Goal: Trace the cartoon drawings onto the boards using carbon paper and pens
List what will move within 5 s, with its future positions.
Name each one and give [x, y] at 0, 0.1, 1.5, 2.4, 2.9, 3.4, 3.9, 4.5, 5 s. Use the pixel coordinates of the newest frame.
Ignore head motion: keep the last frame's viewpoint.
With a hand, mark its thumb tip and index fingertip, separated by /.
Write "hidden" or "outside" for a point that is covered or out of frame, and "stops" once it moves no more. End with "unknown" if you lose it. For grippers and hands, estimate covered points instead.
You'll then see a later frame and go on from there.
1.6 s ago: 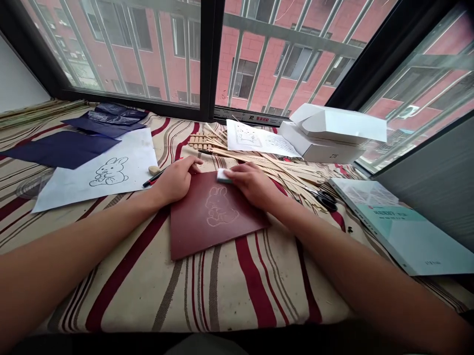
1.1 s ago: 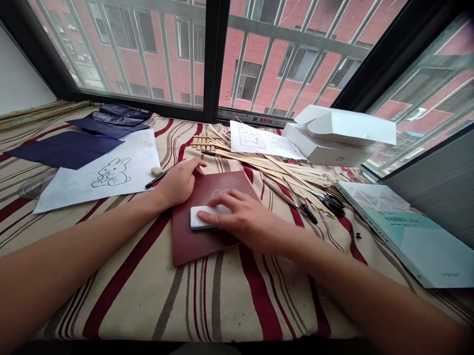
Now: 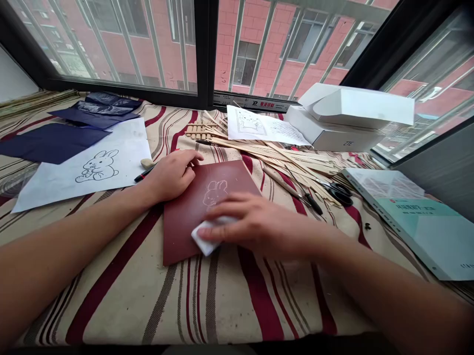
white and green sponge block: [207, 237] [203, 244] [234, 181] [221, 196] [216, 191] [224, 173] [215, 183] [233, 195] [232, 197]
left hand: [190, 170]/[201, 160] [190, 170]/[201, 160] [214, 163]/[222, 168] [194, 163]/[204, 157] [192, 164]/[203, 157] [188, 162]/[202, 154] [189, 160]/[202, 155] [190, 163]/[203, 157] [191, 163]/[202, 155]
right hand: [226, 222]/[201, 224] [228, 226]/[200, 233] [234, 175]/[221, 160] [215, 213]/[206, 189] [210, 207]/[206, 174] [214, 194]/[216, 167] [205, 206]/[205, 175] [237, 215]/[218, 186] [229, 220]/[217, 186]

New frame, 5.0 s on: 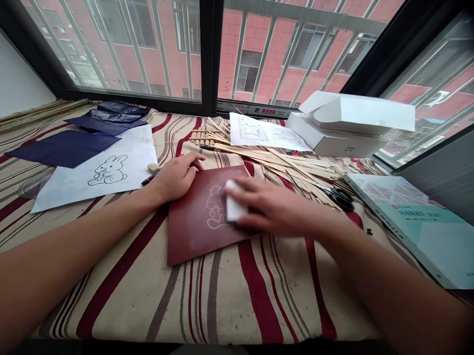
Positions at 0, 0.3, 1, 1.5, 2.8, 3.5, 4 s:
white and green sponge block: [235, 201] [244, 180] [174, 183] [202, 178] [233, 188] [257, 170] [266, 164]
maroon board with rabbit outline: [216, 211] [218, 210] [218, 210] [218, 210] [219, 210] [227, 209] [227, 209]
white paper with rabbit drawing: [103, 170] [103, 170] [103, 170] [103, 170] [103, 170] [103, 170] [89, 163]
left hand: [195, 168]/[206, 160] [191, 164]/[201, 158] [180, 151]/[188, 160] [186, 157]/[191, 158] [194, 170]/[198, 164] [153, 148]/[152, 134] [109, 162]/[105, 152]
right hand: [232, 223]/[220, 190] [237, 195]/[236, 171] [177, 206]/[171, 178] [203, 189]/[201, 167] [228, 206]/[223, 180] [252, 174]/[254, 154] [263, 173]/[257, 163]

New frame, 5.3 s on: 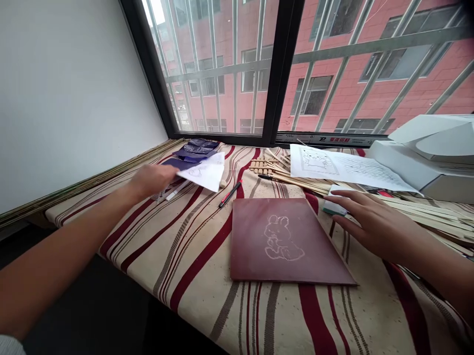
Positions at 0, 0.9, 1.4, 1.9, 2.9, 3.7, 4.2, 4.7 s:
maroon board with rabbit outline: [283, 240] [277, 239] [283, 241] [281, 242] [276, 242] [277, 248] stops
white paper with rabbit drawing: [199, 173] [146, 148] [175, 187] stops
white marker with black tip: hidden hidden [272, 175] [320, 212] [308, 202] [299, 207] stops
left hand: [178, 173]/[178, 175] [204, 181]/[201, 175] [253, 181]/[251, 184] [299, 216]/[297, 220] [259, 200]/[254, 203] stops
right hand: [333, 214]/[322, 201] [299, 237]/[281, 225] [298, 216]/[285, 207] [313, 202]/[293, 204] [282, 205]/[289, 207] [274, 213]/[284, 216] stops

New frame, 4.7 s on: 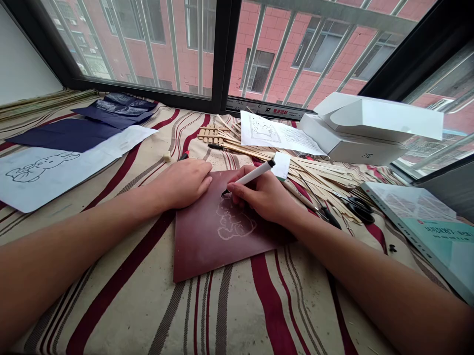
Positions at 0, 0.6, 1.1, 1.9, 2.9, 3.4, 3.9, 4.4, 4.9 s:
white marker with black tip: [249, 177] [250, 175] [254, 172] [255, 177] [255, 177] [255, 175] [255, 174] [259, 171] [262, 170]
right hand: [224, 188]/[233, 190] [230, 181]/[235, 186] [233, 180]/[240, 186] [233, 188]/[241, 192] [234, 187]/[241, 191] [237, 184]/[243, 188] [238, 181]/[246, 188] [241, 179]/[249, 187] [244, 180]/[253, 186]

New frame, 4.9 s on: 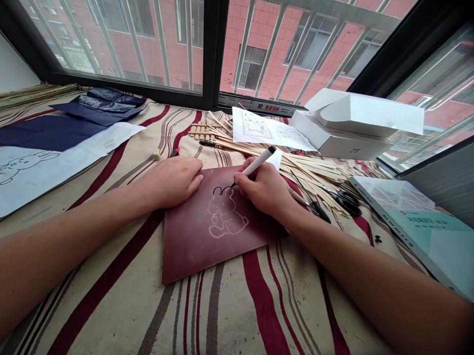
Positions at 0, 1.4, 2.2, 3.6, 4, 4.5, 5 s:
right hand: [236, 177]/[244, 183] [236, 182]/[245, 187] [232, 176]/[242, 182] [230, 177]/[238, 185] [232, 176]/[240, 183] [228, 177]/[236, 181] [227, 180]/[235, 187]

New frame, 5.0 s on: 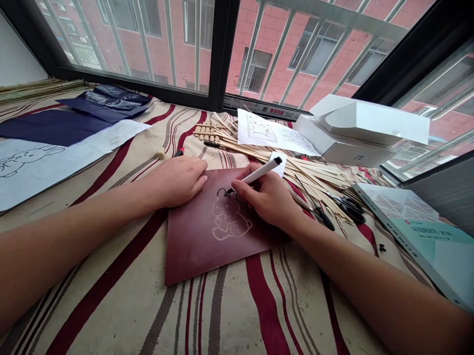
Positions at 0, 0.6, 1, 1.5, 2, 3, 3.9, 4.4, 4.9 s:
white marker with black tip: [254, 176] [253, 175] [254, 176] [254, 178] [247, 177] [246, 181] [245, 181] [251, 176] [249, 178]
right hand: [232, 182]/[240, 189] [230, 180]/[237, 186] [231, 183]/[238, 190] [228, 185]/[235, 192] [222, 185]/[230, 191] [222, 188]/[230, 195] [219, 190]/[228, 196] [226, 183]/[238, 190] [225, 186]/[235, 194]

